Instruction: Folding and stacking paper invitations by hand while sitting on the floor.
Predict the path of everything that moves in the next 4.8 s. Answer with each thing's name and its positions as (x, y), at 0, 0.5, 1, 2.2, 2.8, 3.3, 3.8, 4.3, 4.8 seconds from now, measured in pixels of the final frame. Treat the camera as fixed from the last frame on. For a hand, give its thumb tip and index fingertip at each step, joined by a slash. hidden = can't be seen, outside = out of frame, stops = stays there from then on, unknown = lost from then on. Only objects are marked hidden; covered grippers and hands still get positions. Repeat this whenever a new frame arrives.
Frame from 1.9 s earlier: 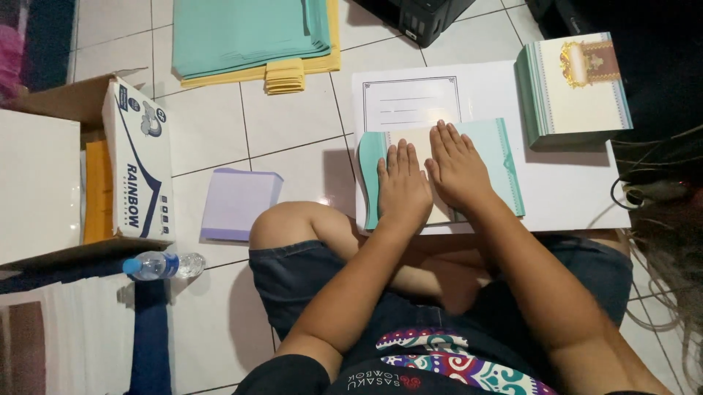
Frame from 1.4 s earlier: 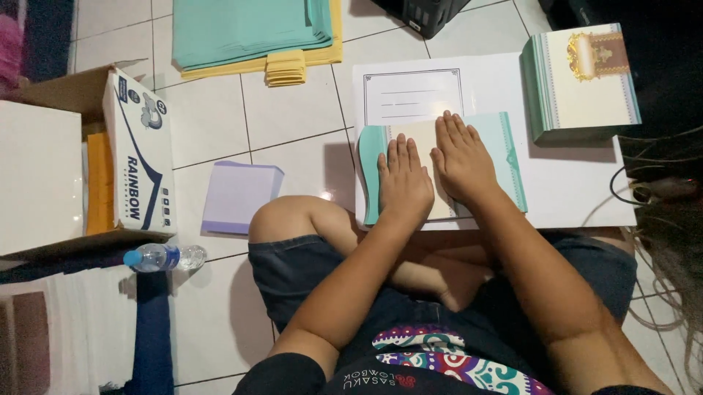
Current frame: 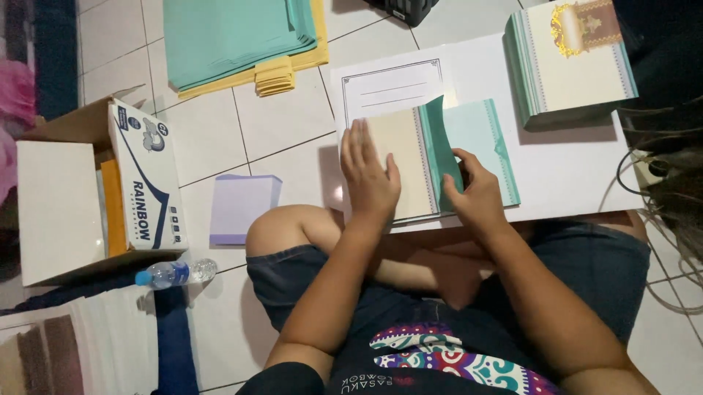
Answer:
teal and cream invitation card: (401, 162) (385, 170) (386, 170) stops
left hand: (389, 156)/(366, 122) (418, 167)/(412, 133) (411, 168)/(409, 140) (411, 169)/(409, 138) (407, 169)/(403, 136) (400, 167)/(403, 138) (426, 180)/(436, 174) (422, 176)/(427, 173) (411, 163)/(410, 139)
right hand: (446, 179)/(451, 152) (430, 184)/(418, 180) (424, 167)/(413, 135) (416, 160)/(415, 127) (420, 176)/(420, 142) (415, 211)/(432, 144) (462, 161)/(462, 141) (467, 163)/(450, 150) (430, 189)/(424, 176)

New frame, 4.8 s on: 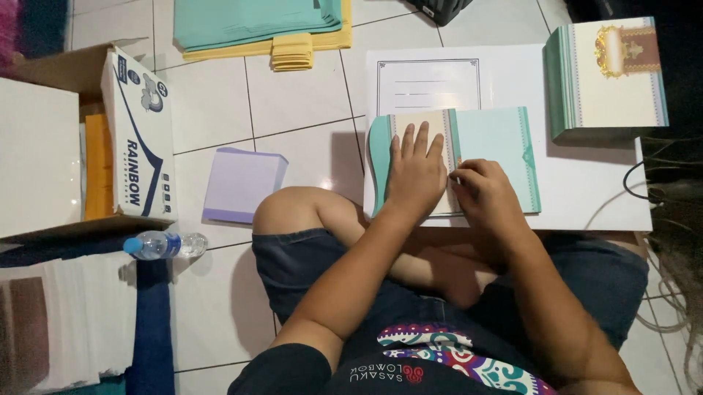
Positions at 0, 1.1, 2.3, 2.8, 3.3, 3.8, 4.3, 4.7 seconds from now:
teal and cream invitation card: (417, 162) (416, 165) (421, 166) (418, 168) (424, 169) (470, 183) (658, 62) (598, 86)
left hand: (439, 161)/(441, 137) (437, 165)/(439, 132) (431, 166)/(431, 132) (472, 215)/(472, 188) (453, 225)/(470, 208) (482, 216)/(505, 207) (473, 175)/(486, 152) (467, 177)/(469, 158)
right hand: (456, 189)/(452, 175) (444, 169)/(446, 134) (445, 147)/(446, 117) (491, 174)/(500, 148) (501, 173)/(502, 148) (500, 189)/(528, 146) (658, 98)/outside (617, 103)/(653, 74)

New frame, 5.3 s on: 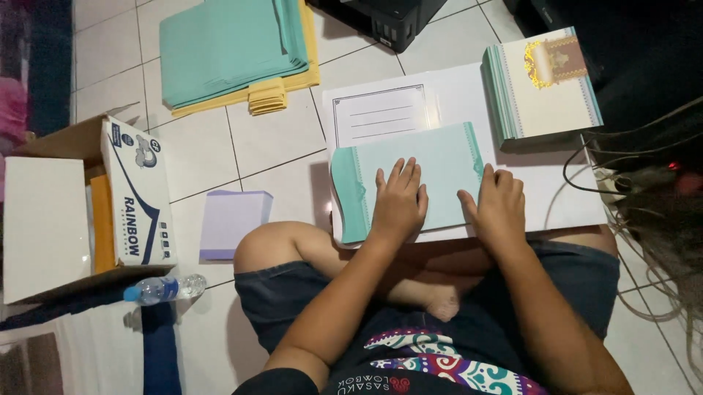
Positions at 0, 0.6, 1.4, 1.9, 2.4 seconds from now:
teal and cream invitation card: (411, 181) (411, 181) (392, 161) (385, 162) (382, 156)
left hand: (423, 187)/(420, 167) (424, 190)/(421, 169) (417, 209)/(421, 190) (419, 210)/(414, 195) (422, 212)/(419, 209)
right hand: (459, 191)/(488, 170) (461, 194)/(488, 170) (465, 203)/(467, 186) (479, 207)/(480, 193) (422, 226)/(419, 207)

